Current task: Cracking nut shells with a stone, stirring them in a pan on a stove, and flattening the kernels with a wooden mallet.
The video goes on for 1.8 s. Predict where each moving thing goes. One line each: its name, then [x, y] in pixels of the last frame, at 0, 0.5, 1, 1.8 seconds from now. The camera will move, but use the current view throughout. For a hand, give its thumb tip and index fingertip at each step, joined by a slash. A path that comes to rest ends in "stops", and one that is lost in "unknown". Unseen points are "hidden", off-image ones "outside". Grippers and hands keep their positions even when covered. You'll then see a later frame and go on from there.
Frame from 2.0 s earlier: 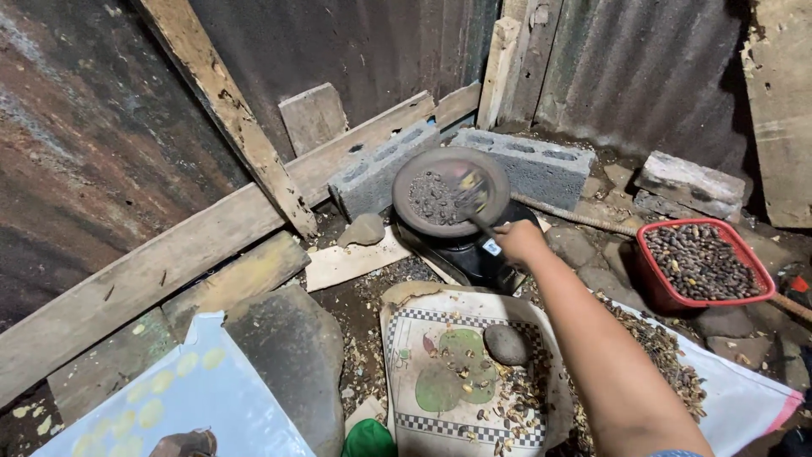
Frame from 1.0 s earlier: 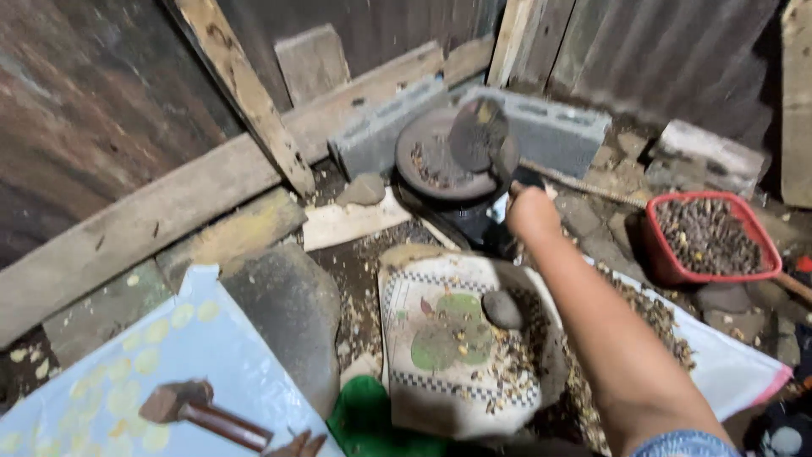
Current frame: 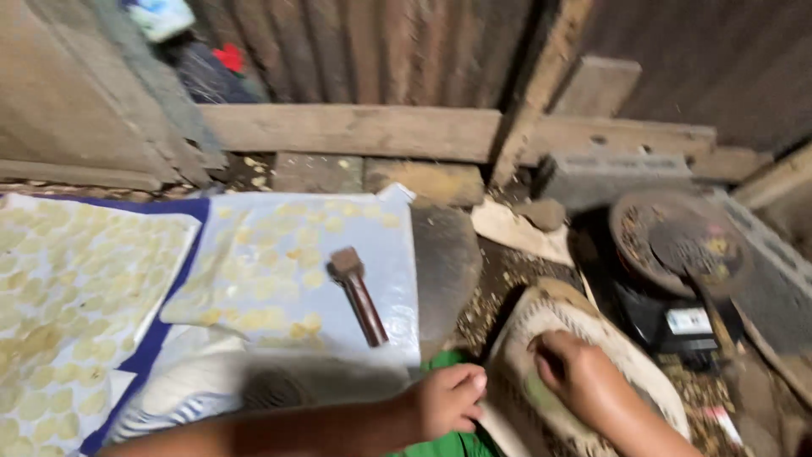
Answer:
mallet with brown wooden handle: [357, 292] [357, 292] [392, 285] [424, 214]
left hand: [475, 373]/[482, 377] [368, 294]/[379, 296] [356, 239]/[361, 235] [337, 267]/[325, 229]
right hand: [541, 364]/[539, 350] [464, 293]/[462, 284] [378, 290]/[398, 287] [406, 225]/[429, 224]

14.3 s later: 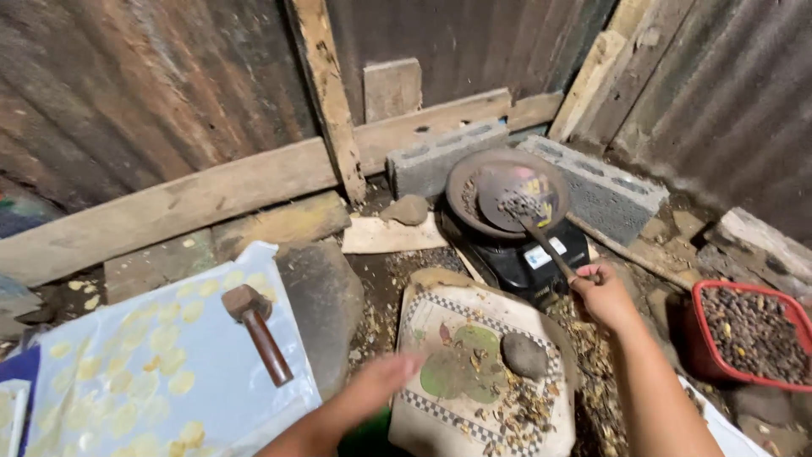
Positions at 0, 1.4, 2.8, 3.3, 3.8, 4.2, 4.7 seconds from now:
long-handled slotted metal ladle: [525, 221] [494, 231] stops
rounded dark cracking stone: [524, 354] [516, 387] [485, 378] [460, 378] [481, 376] [473, 376] [474, 384]
left hand: [413, 343]/[427, 338] [477, 417]/[472, 408] [439, 383]/[440, 368] [437, 383]/[437, 362] [448, 387]/[447, 377] [437, 377]/[441, 360] [447, 386]/[445, 374]
right hand: [570, 275]/[577, 273] [510, 396]/[522, 367] [476, 383]/[487, 360] [460, 393]/[456, 363] [473, 387]/[478, 356] [465, 387]/[469, 356] [466, 391]/[468, 358]

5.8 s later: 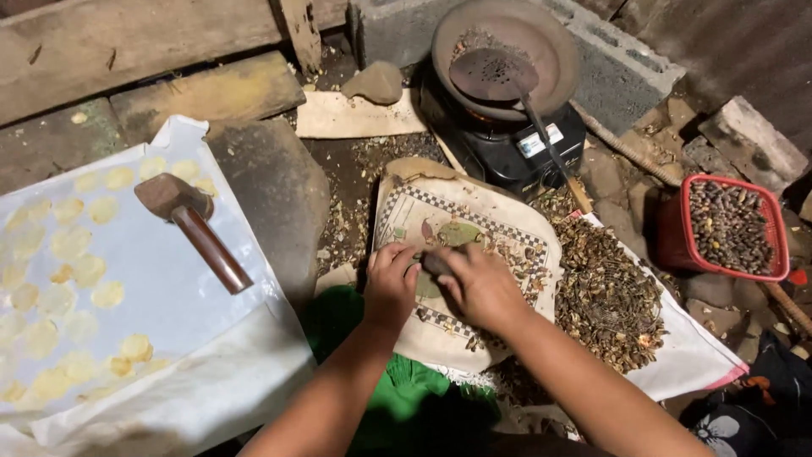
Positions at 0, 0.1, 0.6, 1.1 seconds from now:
rounded dark cracking stone: [438, 264] [451, 252] [437, 254] [428, 244]
right hand: [443, 281]/[441, 250] [447, 266]/[452, 236] [436, 271]/[436, 240] [427, 258]/[430, 230]

